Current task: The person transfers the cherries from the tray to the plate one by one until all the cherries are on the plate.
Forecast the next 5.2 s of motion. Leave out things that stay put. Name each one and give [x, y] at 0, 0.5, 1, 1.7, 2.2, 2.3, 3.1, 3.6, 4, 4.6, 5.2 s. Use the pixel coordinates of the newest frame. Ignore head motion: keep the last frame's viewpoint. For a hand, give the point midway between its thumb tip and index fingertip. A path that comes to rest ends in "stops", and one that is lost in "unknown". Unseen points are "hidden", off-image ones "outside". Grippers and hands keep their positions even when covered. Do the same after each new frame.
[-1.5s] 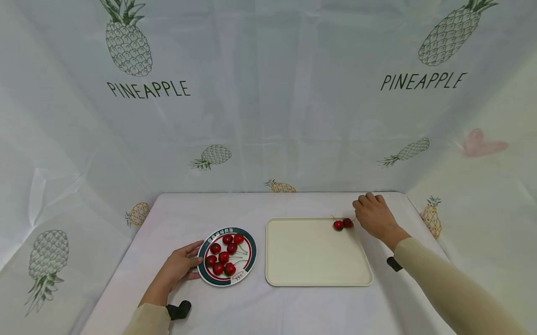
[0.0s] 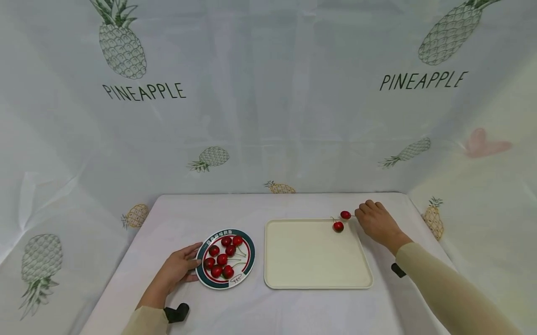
red cherry with stem: [346, 215] [331, 212] [299, 223] [249, 245] [235, 258] stops
right hand: [365, 221] [351, 219] [317, 228] [265, 247] [249, 259] [249, 260] [263, 245] [316, 222] [340, 223] [334, 226] [332, 238]

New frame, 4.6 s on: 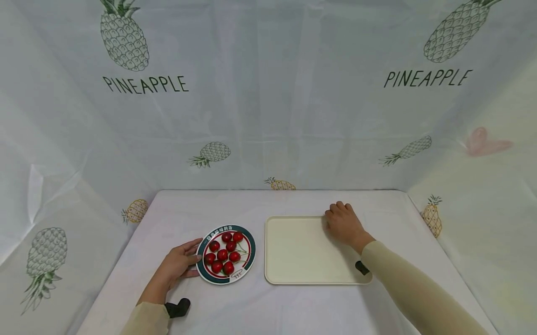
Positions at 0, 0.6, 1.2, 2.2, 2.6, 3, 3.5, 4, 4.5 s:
red cherry with stem: hidden hidden [329, 221] [329, 219] [329, 220] [320, 221] [289, 228] [245, 241] hidden
right hand: [335, 223] [332, 235] [343, 235] [332, 231] [342, 232] [336, 231] [303, 236] [257, 251] unknown

